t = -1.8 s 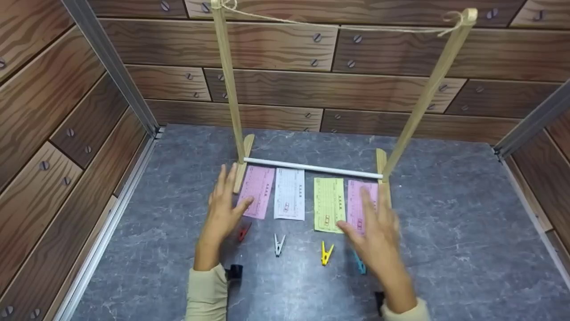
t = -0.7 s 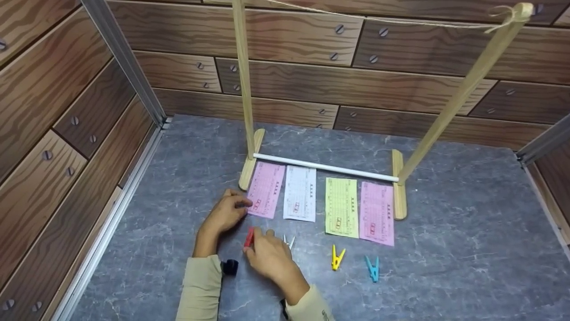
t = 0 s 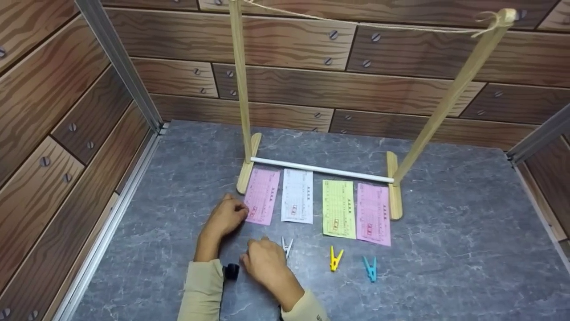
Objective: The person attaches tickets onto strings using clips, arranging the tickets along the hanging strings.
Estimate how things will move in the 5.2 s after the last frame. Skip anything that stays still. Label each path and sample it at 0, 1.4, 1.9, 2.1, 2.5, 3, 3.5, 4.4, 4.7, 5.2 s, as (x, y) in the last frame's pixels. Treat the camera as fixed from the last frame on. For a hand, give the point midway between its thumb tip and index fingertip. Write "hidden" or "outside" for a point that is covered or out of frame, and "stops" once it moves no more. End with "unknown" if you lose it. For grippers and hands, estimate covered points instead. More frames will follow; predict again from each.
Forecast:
pink paper ticket: (261, 197) (250, 210) (257, 188) (260, 189) (268, 147) (275, 115) (261, 86) (268, 50) stops
red clothespin: hidden (293, 225) (338, 215) (337, 211) (345, 202) (351, 196) (354, 185) (363, 140) (362, 102) (337, 30)
left hand: (256, 215) (247, 202) (252, 187) (259, 177) (264, 153) (275, 128) (262, 94) (267, 58) stops
right hand: (258, 257) (299, 233) (343, 217) (342, 215) (350, 205) (353, 199) (355, 181) (363, 140) (361, 107) (339, 46)

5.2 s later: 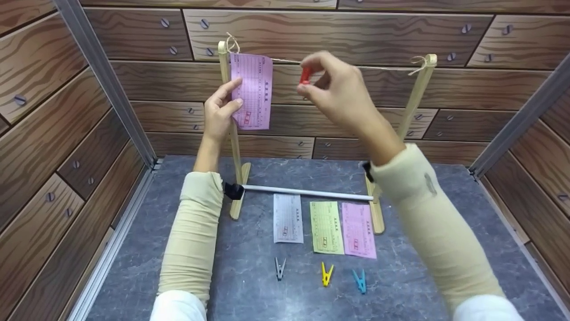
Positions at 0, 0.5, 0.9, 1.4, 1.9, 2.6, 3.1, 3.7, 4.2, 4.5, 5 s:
red clothespin: (305, 75) (279, 40) (259, 39) (251, 49) (252, 54) (252, 62) stops
grey clothespin: (280, 269) (280, 269) (280, 269) (280, 269) (280, 269) (280, 269) (280, 269) (280, 269) (281, 265) (284, 271) (296, 267)
left hand: (251, 98) (250, 97) (250, 98) (250, 97) (250, 96) (254, 108) (255, 130) (266, 171) (280, 215) (287, 226) (281, 233)
right hand: (309, 86) (280, 52) (264, 45) (259, 46) (256, 53) (282, 59) (315, 108) (312, 198) (286, 260) (288, 277) (303, 278)

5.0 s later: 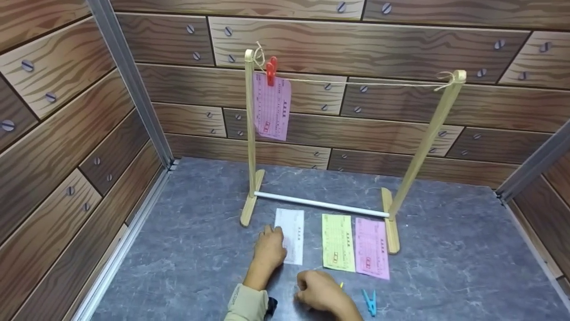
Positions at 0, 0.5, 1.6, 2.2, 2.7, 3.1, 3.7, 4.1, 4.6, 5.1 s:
white paper ticket: (289, 236) (288, 236) (282, 229) (305, 210) (310, 164) (308, 137) (313, 120) stops
grey clothespin: (303, 283) (317, 280) (340, 258) (359, 248) (375, 223) (384, 194) (363, 145) (348, 87) (331, 70) (318, 75)
left hand: (290, 246) (283, 236) (282, 234) (300, 221) (307, 180) (306, 157) (312, 139) stops
right hand: (309, 295) (323, 279) (345, 258) (364, 248) (378, 228) (388, 195) (375, 147) (352, 94) (338, 66) (322, 72)

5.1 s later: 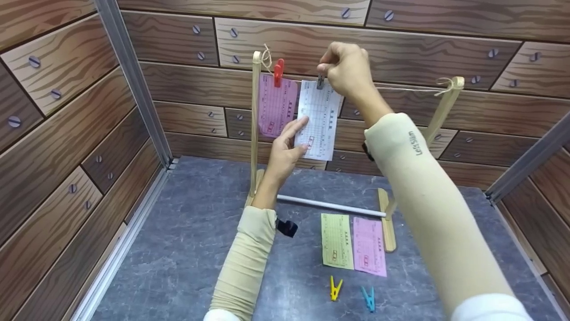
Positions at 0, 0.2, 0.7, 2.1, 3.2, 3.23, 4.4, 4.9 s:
yellow-green paper ticket: (338, 241) (338, 241) (338, 241) (338, 241) (332, 244) (332, 245) (337, 224) (345, 208)
yellow clothespin: (335, 289) (335, 289) (335, 289) (335, 289) (334, 302) (334, 302) (346, 300) (354, 288)
left hand: (315, 138) (315, 138) (314, 138) (321, 200) (329, 251) (328, 250) (332, 237) (340, 220)
right hand: (327, 75) (327, 78) (324, 79) (353, 232) (343, 306) (343, 306) (350, 301) (357, 285)

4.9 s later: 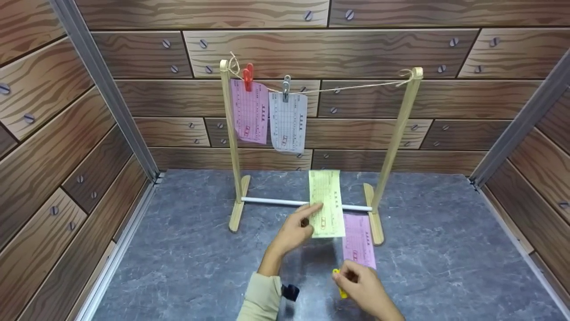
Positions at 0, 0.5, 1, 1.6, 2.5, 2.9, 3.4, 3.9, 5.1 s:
yellow-green paper ticket: (326, 204) (330, 169) (333, 139) (339, 111) (334, 125) stops
yellow clothespin: (340, 283) (361, 255) (368, 214) (369, 195) (383, 155) (368, 112) (354, 87) (338, 81) (334, 85)
left hand: (324, 218) (328, 185) (329, 159) (336, 135) (333, 147) (336, 148) (334, 145) stops
right hand: (344, 279) (364, 249) (376, 204) (373, 198) (385, 160) (374, 117) (359, 92) (349, 77) (337, 85)

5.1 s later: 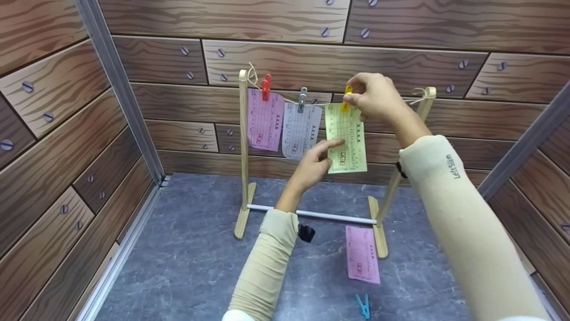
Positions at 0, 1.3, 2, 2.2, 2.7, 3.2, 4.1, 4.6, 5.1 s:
pink paper ticket: (362, 254) (362, 254) (362, 254) (362, 254) (359, 258) (354, 261) (337, 276) (336, 289) (347, 256)
blue clothespin: (363, 307) (363, 307) (362, 302) (360, 304) (371, 283) (382, 279) (390, 275) stops
left hand: (343, 156) (340, 200) (355, 251) (357, 256) (354, 264) (350, 262) (330, 269) (336, 271) (342, 257)
right hand: (352, 99) (394, 222) (363, 305) (364, 311) (377, 290) (384, 280) (392, 276) stops

